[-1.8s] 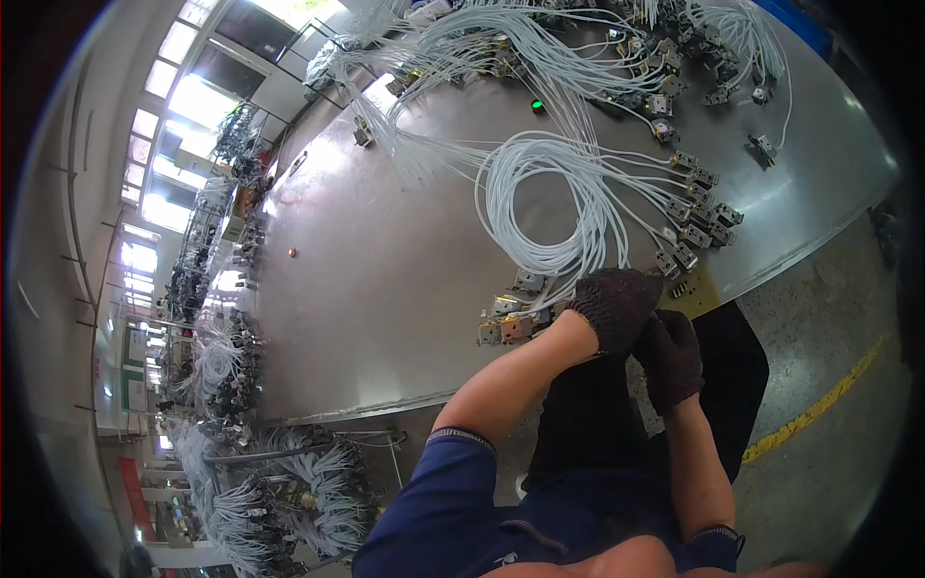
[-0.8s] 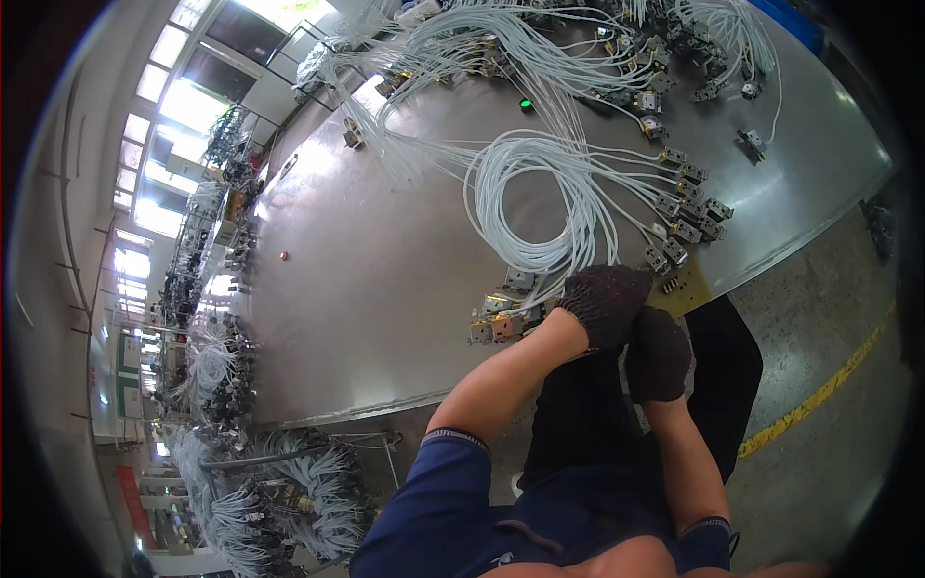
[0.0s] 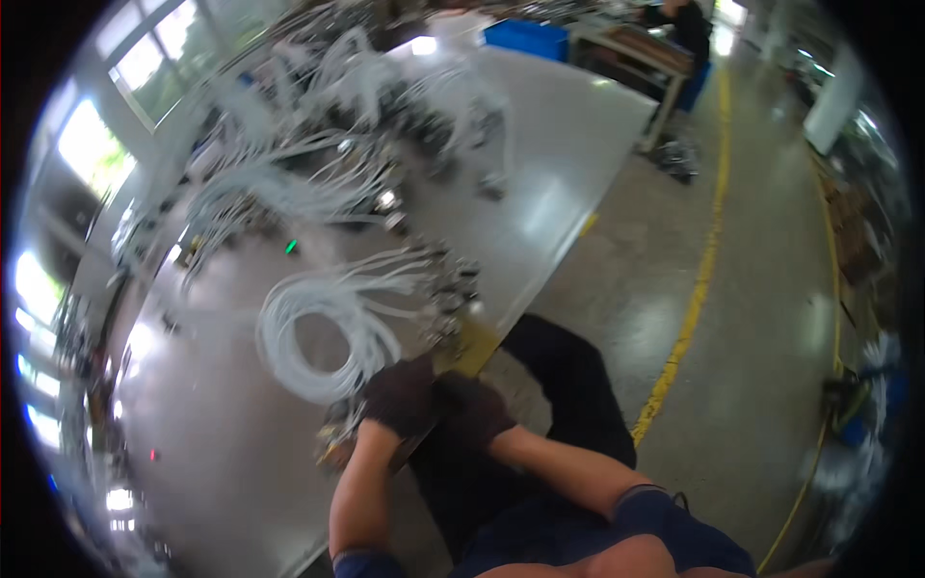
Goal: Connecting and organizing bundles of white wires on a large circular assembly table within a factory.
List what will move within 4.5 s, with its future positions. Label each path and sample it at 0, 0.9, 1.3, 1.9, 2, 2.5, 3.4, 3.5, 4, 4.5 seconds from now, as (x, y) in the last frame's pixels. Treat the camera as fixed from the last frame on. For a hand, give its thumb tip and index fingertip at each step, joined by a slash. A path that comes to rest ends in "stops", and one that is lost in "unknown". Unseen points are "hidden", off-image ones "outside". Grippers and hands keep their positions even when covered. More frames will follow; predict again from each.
right hand: (437, 401)/(435, 385) (444, 399)/(444, 389) (450, 390)/(449, 384) (453, 391)/(449, 381) (452, 391)/(447, 382) (447, 394)/(452, 376) (448, 380)/(446, 386) (447, 380)/(444, 387) (448, 381)/(442, 387) (465, 393)/(461, 394)

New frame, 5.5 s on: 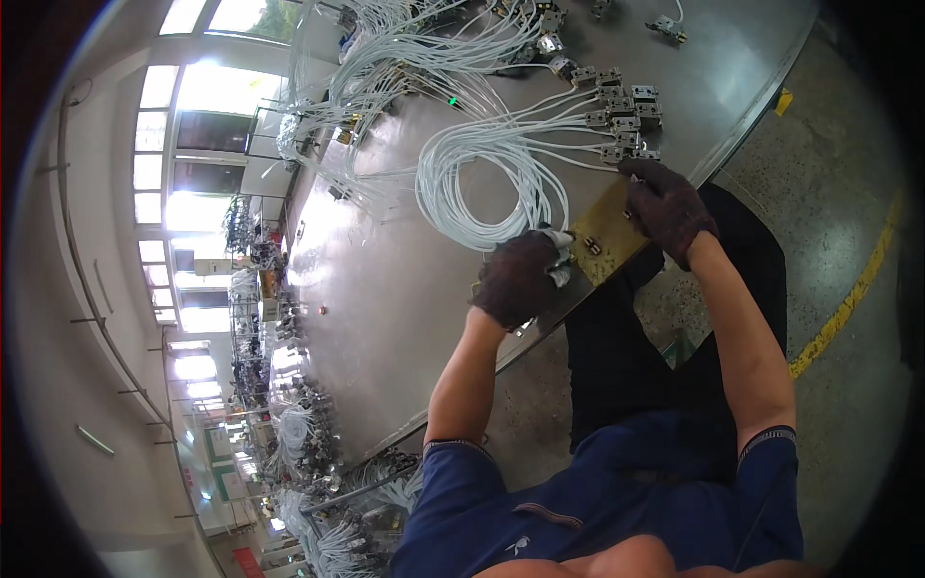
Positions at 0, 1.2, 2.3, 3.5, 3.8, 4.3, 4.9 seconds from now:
metal thermostat with white lead: (636, 165) (624, 186) stops
metal thermostat with white lead: (561, 254) (593, 254) (608, 242) hidden hidden hidden hidden
small pliers: hidden (642, 267) (608, 259) hidden hidden hidden hidden
left hand: (559, 273)/(566, 238) (573, 262)/(590, 242) (595, 259)/(596, 229) (599, 248)/(597, 231) (606, 243)/(609, 220) stops
right hand: (632, 192)/(624, 169) (645, 270)/(642, 259) (612, 268)/(609, 257) (606, 267)/(606, 257) (610, 267)/(611, 255) (621, 267)/(611, 247) (609, 272)/(608, 257)

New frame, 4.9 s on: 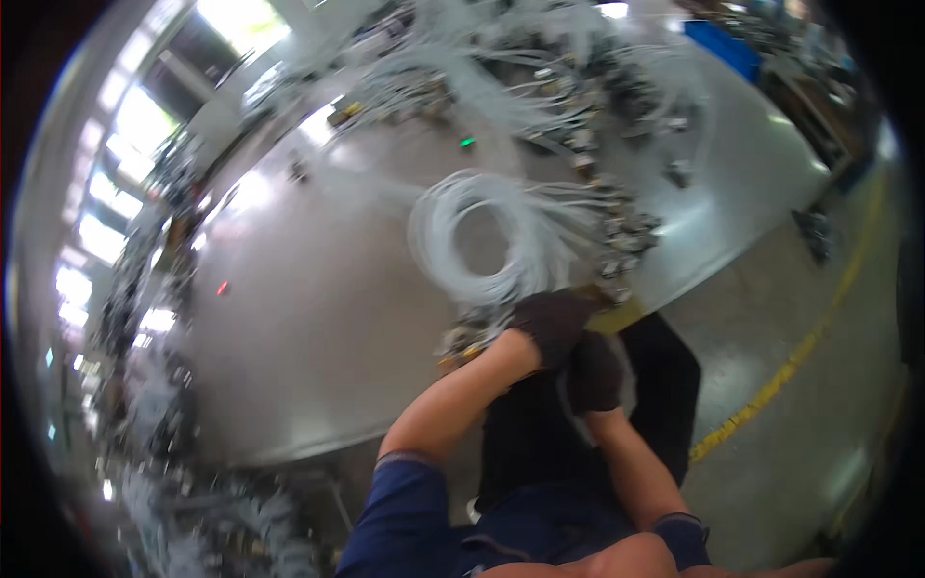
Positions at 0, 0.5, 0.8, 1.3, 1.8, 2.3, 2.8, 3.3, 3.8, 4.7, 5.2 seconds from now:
metal thermostat with white lead: hidden hidden hidden hidden hidden (572, 333) (587, 295) (602, 293) (617, 291) stops
metal thermostat with white lead: hidden hidden hidden hidden hidden hidden hidden (529, 315) (571, 314) stops
left hand: (576, 328)/(582, 313) (563, 340)/(569, 316) (568, 329)/(567, 314) (570, 336)/(571, 315) (570, 338)/(575, 314) (554, 332)/(570, 309) (591, 317)/(595, 280) (520, 354)/(528, 320) (536, 335)/(548, 316) (556, 295)/(546, 266) (557, 300)/(553, 273)
right hand: (566, 353)/(569, 339) (559, 338)/(558, 335) (562, 336)/(573, 328) (571, 340)/(578, 340) (589, 338)/(574, 341) (568, 368)/(558, 364) (561, 343)/(564, 321) (602, 311)/(592, 294) (567, 364)/(562, 332) (523, 388)/(517, 362) (507, 385)/(494, 363)

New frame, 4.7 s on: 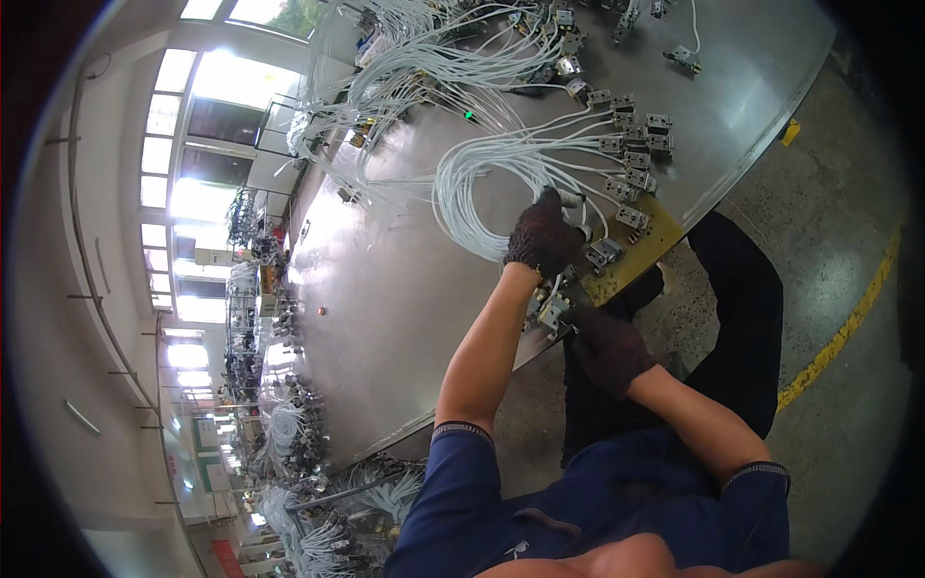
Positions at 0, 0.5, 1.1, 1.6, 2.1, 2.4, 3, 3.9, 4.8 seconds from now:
metal thermostat with white lead: (632, 218) (632, 218) (632, 218) (645, 167) (642, 197) stops
metal thermostat with white lead: (603, 253) (603, 253) (604, 244) (645, 189) (625, 224) stops
metal thermostat with white lead: (554, 309) (545, 314) (578, 279) (584, 272) (581, 276) (578, 275) (580, 273) (596, 262) (569, 262)
small pliers: hidden hidden (613, 280) (638, 236) (677, 320) hidden hidden hidden hidden
left hand: (586, 236)/(570, 209) (586, 241)/(578, 215) (576, 277)/(583, 248) (586, 300)/(581, 265) (580, 293)/(583, 266) (576, 289)/(584, 267) (579, 289)/(588, 266) (586, 274)/(588, 259) (570, 267)/(581, 248)
right hand: (576, 339)/(567, 313) (558, 339)/(541, 320) (613, 297)/(606, 264) (646, 218)/(633, 184) (673, 318)/(670, 306) (687, 301)/(681, 300) (686, 301)/(677, 301) (685, 304)/(679, 301) (691, 299)/(687, 287)

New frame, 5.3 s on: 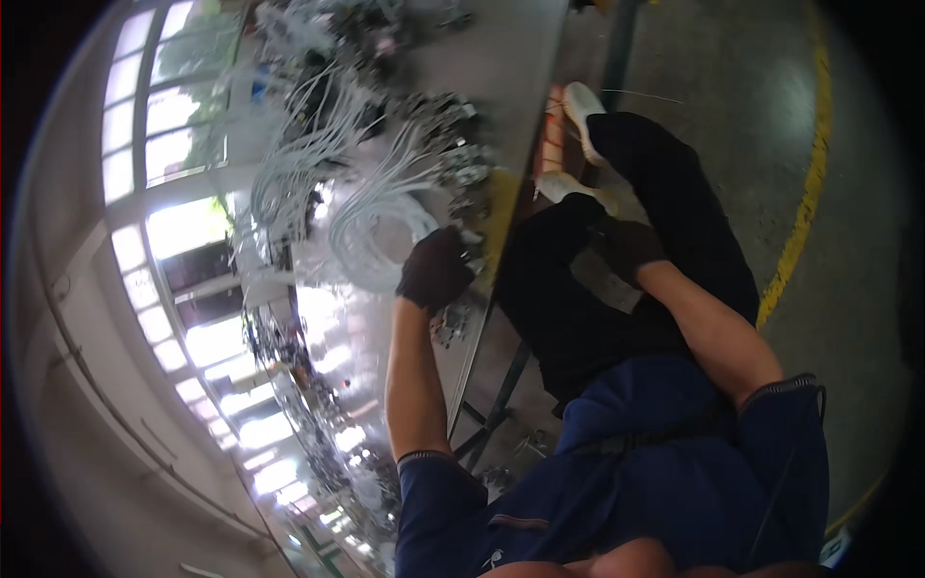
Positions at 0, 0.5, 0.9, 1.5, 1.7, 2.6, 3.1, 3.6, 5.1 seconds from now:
metal thermostat with white lead: (475, 247) (484, 238) (498, 241) (498, 244) (496, 244) hidden hidden hidden hidden
small pliers: hidden (526, 260) (506, 257) (504, 255) (503, 255) (497, 257) (496, 258) hidden hidden
left hand: (468, 266)/(473, 243) (477, 263)/(478, 230) (484, 257)/(485, 232) (487, 256)/(482, 231) (487, 258)/(483, 230) (486, 259)/(484, 230) (490, 255)/(485, 224) (501, 255)/(491, 221) (488, 256)/(484, 227)
right hand: (600, 238)/(599, 232) (531, 267)/(531, 258) (505, 265)/(505, 253) (504, 265)/(505, 254) (505, 264)/(504, 252) (504, 272)/(494, 259) (494, 266)/(500, 256) (498, 257)/(500, 249) (494, 269)/(495, 257)

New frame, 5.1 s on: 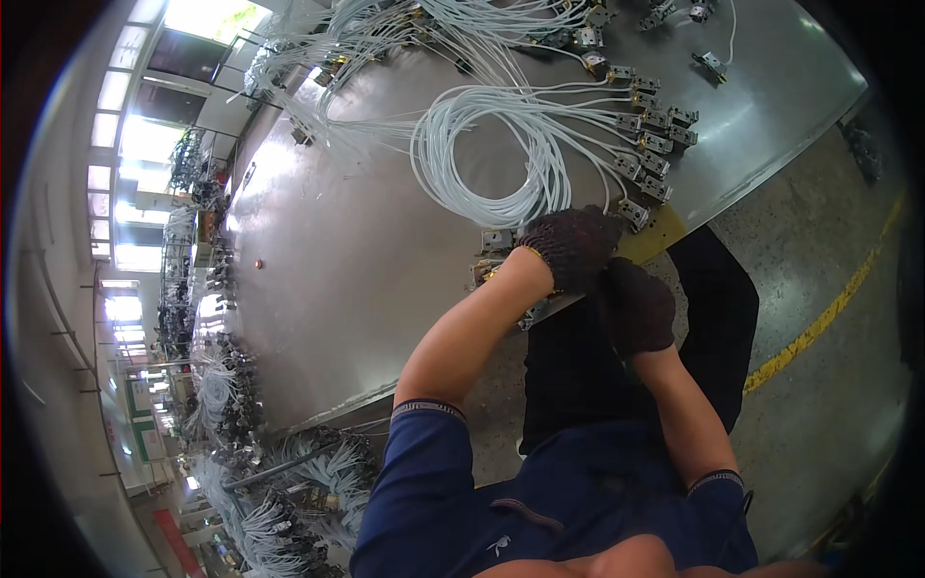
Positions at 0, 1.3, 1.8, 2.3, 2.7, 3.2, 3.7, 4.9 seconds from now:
metal thermostat with white lead: hidden hidden hidden hidden hidden hidden (584, 254) (566, 264)
left hand: (595, 263)/(607, 234) (600, 263)/(609, 233) (605, 265)/(612, 230) (606, 264)/(613, 235) (603, 258)/(614, 235) (590, 269)/(610, 230) (586, 269)/(591, 226) (563, 297)/(568, 255)
right hand: (601, 281)/(610, 272) (611, 268)/(614, 259) (603, 277)/(606, 266) (609, 272)/(613, 265) (607, 272)/(612, 266) (605, 270)/(606, 260) (600, 275)/(602, 260) (717, 296)/(711, 284)

